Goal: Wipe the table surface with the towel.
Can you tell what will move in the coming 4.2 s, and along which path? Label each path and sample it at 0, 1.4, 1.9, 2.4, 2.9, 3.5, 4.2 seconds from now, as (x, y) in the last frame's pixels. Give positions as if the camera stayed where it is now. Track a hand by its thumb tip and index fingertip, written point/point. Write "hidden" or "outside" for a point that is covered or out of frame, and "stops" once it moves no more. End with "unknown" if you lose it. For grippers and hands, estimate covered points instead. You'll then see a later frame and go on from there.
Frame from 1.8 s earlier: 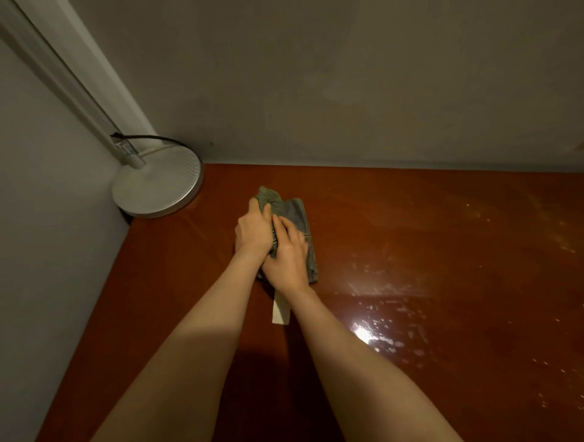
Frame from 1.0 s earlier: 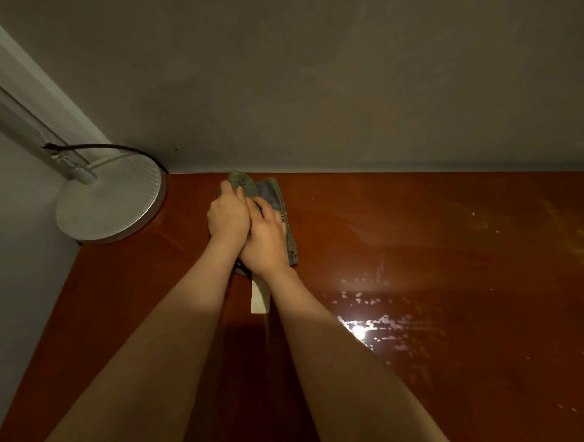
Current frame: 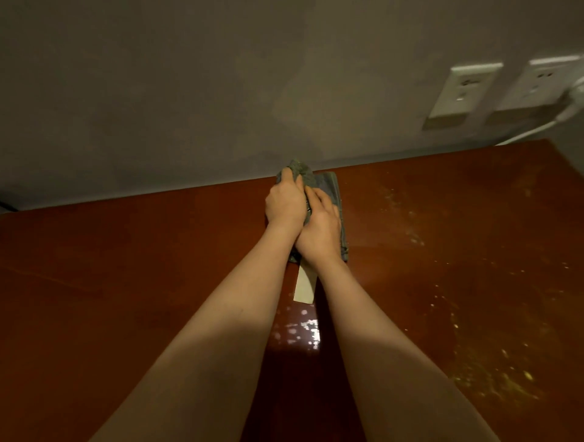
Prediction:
grey-green towel: (310, 211) (291, 206) (370, 183) (448, 196) (413, 202) (262, 312) (274, 303)
left hand: (297, 174)/(289, 176) (277, 171)/(268, 176) (359, 150)/(350, 156) (441, 161)/(428, 166) (409, 151)/(389, 147) (240, 274)/(235, 268) (250, 267)/(240, 263)
right hand: (293, 211)/(308, 182) (276, 213)/(286, 178) (354, 188)/(367, 158) (436, 204)/(450, 171) (402, 214)/(414, 171) (245, 343)/(248, 288) (269, 327)/(263, 277)

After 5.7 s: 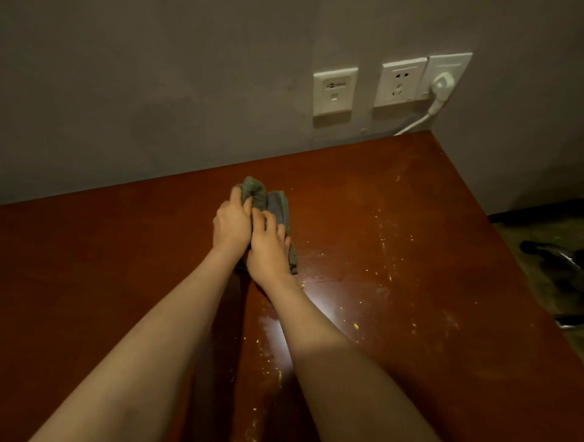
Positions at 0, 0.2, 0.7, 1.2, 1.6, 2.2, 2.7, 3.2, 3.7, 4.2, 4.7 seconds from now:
grey-green towel: (261, 224) (264, 217) (312, 203) (391, 218) (308, 226) (198, 308) (287, 280) (386, 265) (268, 278) (153, 381) (200, 375)
left hand: (246, 195)/(241, 189) (246, 190)/(241, 186) (301, 175)/(293, 172) (387, 186)/(378, 185) (304, 188)/(297, 180) (185, 275)/(182, 264) (278, 251)/(273, 244) (383, 238)/(375, 234) (265, 242)/(259, 229) (147, 343)/(148, 322) (189, 343)/(189, 335)
right hand: (256, 241)/(256, 204) (255, 230)/(257, 196) (304, 212)/(308, 182) (384, 230)/(391, 200) (304, 241)/(309, 204) (185, 336)/(193, 288) (284, 302)/(286, 261) (381, 284)/(389, 246) (256, 303)/(266, 256) (134, 420)/(149, 359) (193, 410)/(201, 353)

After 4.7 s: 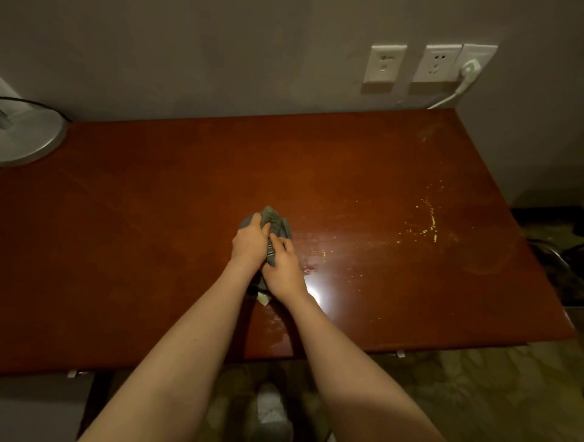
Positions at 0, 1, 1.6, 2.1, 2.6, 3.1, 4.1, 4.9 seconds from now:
grey-green towel: (269, 246) (403, 230) (260, 267) (256, 297) (362, 285) (447, 275) (350, 303) (473, 300)
left hand: (265, 221)/(261, 221) (404, 204)/(393, 198) (261, 238)/(253, 229) (251, 271)/(244, 263) (357, 257)/(349, 261) (445, 249)/(431, 247) (340, 281)/(322, 277) (462, 287)/(435, 290)
right hand: (265, 264)/(270, 232) (400, 246)/(402, 217) (252, 288)/(261, 253) (253, 322)/(258, 282) (366, 299)/(365, 267) (448, 292)/(447, 259) (362, 326)/(349, 285) (488, 310)/(462, 285)

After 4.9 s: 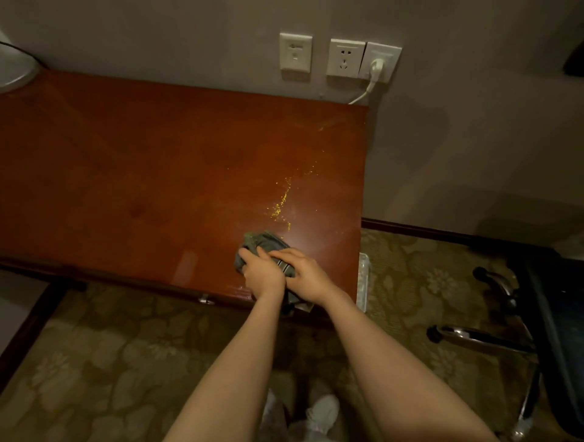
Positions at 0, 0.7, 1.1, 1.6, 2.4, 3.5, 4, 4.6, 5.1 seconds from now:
grey-green towel: (271, 264) (303, 228) (226, 231) (235, 209) (315, 219) (292, 159) (237, 173) (320, 164) (398, 203)
left hand: (255, 247)/(243, 249) (290, 209)/(285, 212) (216, 209)/(209, 209) (231, 184)/(225, 181) (309, 196)/(302, 199) (294, 135)/(289, 130) (244, 153)/(240, 149) (330, 147)/(328, 147) (403, 189)/(396, 192)
right hand: (280, 276)/(270, 251) (308, 245)/(302, 218) (236, 250)/(228, 219) (233, 223)/(237, 194) (320, 232)/(319, 204) (289, 173)/(299, 151) (242, 187)/(252, 160) (325, 174)/(337, 156) (398, 225)/(408, 197)

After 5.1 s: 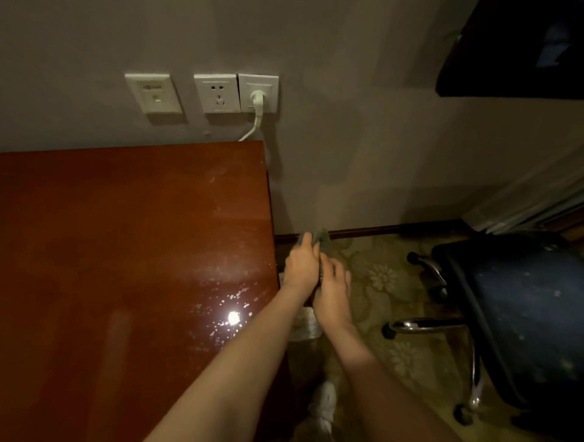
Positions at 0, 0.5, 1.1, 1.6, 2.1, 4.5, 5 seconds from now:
grey-green towel: (316, 259) (269, 226) (273, 247) (284, 217) (147, 223) (263, 223) (168, 208)
left hand: (316, 243)/(312, 244) (266, 198)/(264, 190) (279, 227)/(276, 225) (283, 194)/(280, 190) (136, 199)/(131, 195) (270, 198)/(270, 201) (167, 185)/(164, 179)
right hand: (321, 285)/(325, 249) (268, 240)/(274, 210) (284, 268)/(286, 236) (284, 233)/(288, 205) (150, 243)/(152, 208) (249, 232)/(266, 221) (158, 226)/(171, 197)

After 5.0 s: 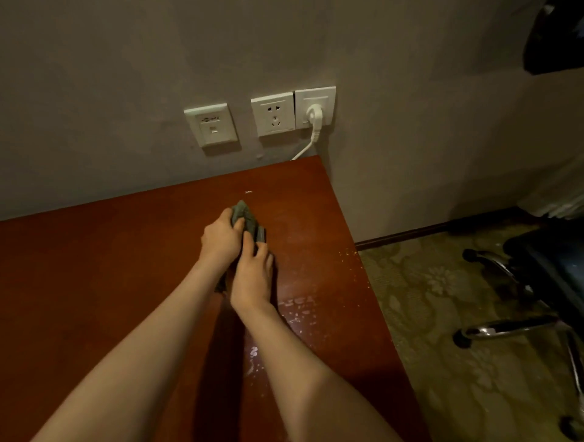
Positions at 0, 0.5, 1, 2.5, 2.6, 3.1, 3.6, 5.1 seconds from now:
grey-green towel: (245, 239) (296, 226) (355, 252) (416, 270) (424, 282) (443, 349) (445, 438) (373, 252)
left hand: (241, 215)/(233, 209) (299, 202)/(294, 198) (370, 228)/(364, 231) (417, 252)/(403, 252) (426, 262)/(409, 260) (456, 339)/(429, 332) (455, 433)/(427, 428) (377, 236)/(361, 235)
right hand: (241, 260)/(249, 227) (297, 240)/(305, 214) (366, 269)/(377, 241) (438, 295)/(423, 255) (441, 305)/(428, 264) (462, 367)/(446, 328) outside/(436, 412) (380, 259)/(374, 251)

